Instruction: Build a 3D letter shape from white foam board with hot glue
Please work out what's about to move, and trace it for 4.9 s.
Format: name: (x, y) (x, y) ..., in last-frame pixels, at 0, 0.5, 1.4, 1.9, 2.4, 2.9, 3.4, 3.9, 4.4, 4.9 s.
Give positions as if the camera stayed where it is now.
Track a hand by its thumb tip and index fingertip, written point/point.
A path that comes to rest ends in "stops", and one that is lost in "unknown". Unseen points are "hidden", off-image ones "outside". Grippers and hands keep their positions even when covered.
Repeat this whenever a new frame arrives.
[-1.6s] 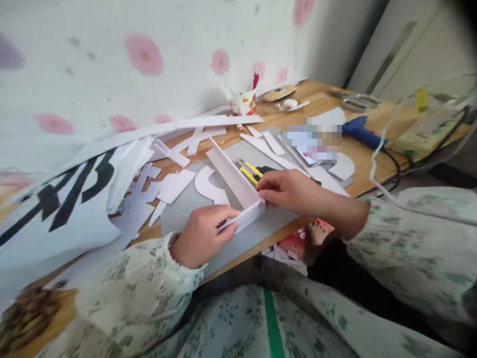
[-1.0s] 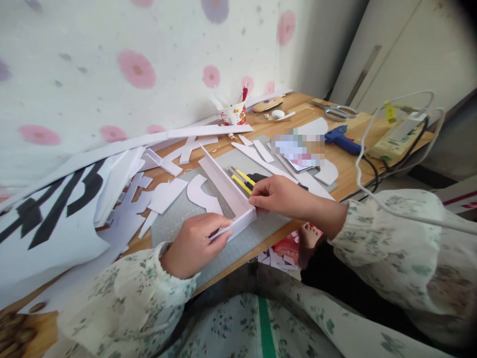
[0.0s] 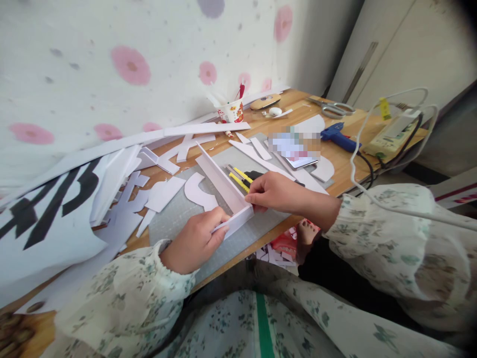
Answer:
left hand: (227, 224)/(229, 228) (228, 232)/(238, 214) (242, 214)/(231, 225) (242, 214)/(231, 226) (242, 215)/(235, 225) (217, 229)/(204, 249) (218, 228)/(207, 248) (219, 230)/(208, 249) (220, 231)/(214, 246) (220, 230)/(217, 244)
right hand: (249, 200)/(253, 208) (248, 198)/(255, 207) (249, 200)/(256, 212) (248, 200)/(256, 212) (249, 200)/(256, 212) (248, 197)/(257, 208) (240, 205)/(252, 206) stops

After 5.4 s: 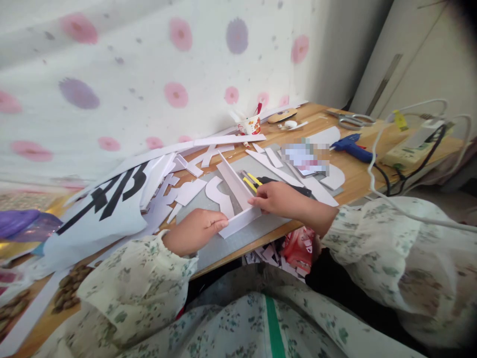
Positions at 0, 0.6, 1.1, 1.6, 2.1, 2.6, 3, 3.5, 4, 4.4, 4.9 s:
left hand: (229, 221)/(224, 236) (251, 209)/(251, 214) (251, 208)/(252, 215) (252, 208)/(253, 216) (252, 208)/(255, 218) (234, 195)/(238, 199) (240, 200)/(241, 203) (236, 197)/(237, 199) (215, 226)/(218, 219) (224, 237)/(219, 231) (228, 238)/(224, 231)
right hand: (249, 200)/(261, 207) (264, 203)/(260, 208) (269, 207)/(260, 213) (275, 216)/(262, 222) (269, 207)/(257, 210) (271, 191)/(279, 194) (282, 181)/(283, 187) (279, 219)/(281, 208) (272, 228)/(275, 226) (265, 203)/(262, 203) (269, 209)/(259, 204)

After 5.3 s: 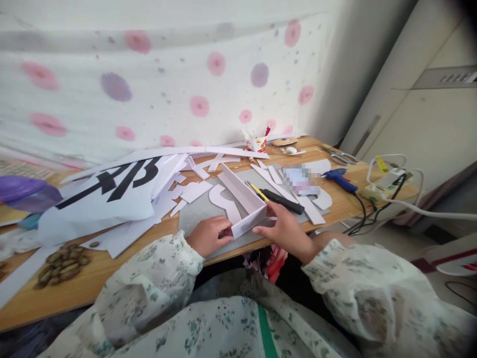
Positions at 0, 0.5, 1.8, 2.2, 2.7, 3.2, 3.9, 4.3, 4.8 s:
left hand: (233, 238)/(228, 238) (245, 240)/(239, 246) (245, 224)/(239, 226) (245, 225)/(240, 225) (247, 225)/(242, 225) (244, 224)/(240, 225) (246, 224)/(239, 224) stops
right hand: (254, 229)/(261, 207) (245, 233)/(276, 197) (263, 240)/(253, 219) (261, 239)/(250, 221) (265, 240)/(251, 225) (256, 213)/(249, 205) stops

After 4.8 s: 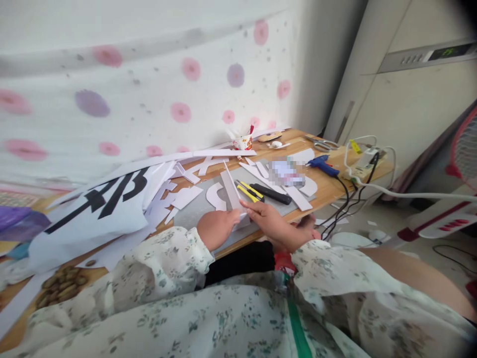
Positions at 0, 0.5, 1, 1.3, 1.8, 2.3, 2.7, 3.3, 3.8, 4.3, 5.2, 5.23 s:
left hand: (239, 220)/(235, 221) (237, 222)/(234, 224) (234, 225)/(234, 223) (234, 225)/(236, 220) (235, 224)/(235, 220) (228, 224)/(230, 226) (228, 227)/(230, 230) (228, 225)/(231, 229) (232, 225)/(231, 229) (229, 221)/(236, 218) (233, 214)/(244, 211) (233, 214)/(244, 211)
right hand: (246, 211)/(237, 202) (248, 212)/(239, 202) (252, 216)/(241, 201) (254, 216)/(241, 201) (252, 215)/(242, 201) (240, 181)/(235, 174) (243, 181)/(239, 175) (240, 182)/(236, 177) (268, 183)/(264, 180) (274, 198)/(270, 191) (252, 214)/(247, 209) (252, 213)/(247, 208)

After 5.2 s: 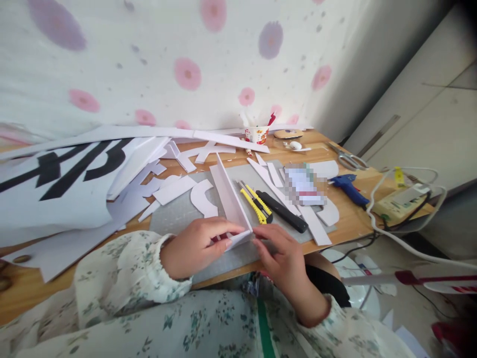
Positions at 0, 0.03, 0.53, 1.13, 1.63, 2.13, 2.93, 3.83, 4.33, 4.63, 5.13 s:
blue hot glue gun: (349, 188) (349, 188) (349, 188) (338, 180) (322, 178) (294, 254) (286, 280) (282, 284) (281, 284) (282, 286) (280, 288)
right hand: (256, 241)/(250, 232) (256, 240)/(250, 232) (278, 219)/(274, 209) (341, 181)/(337, 182) (321, 195)/(329, 178) (275, 275)/(272, 253) (271, 282)/(269, 279) (267, 284)/(263, 274) (267, 284)/(265, 279) (267, 285)/(268, 286) (266, 288)/(269, 291)

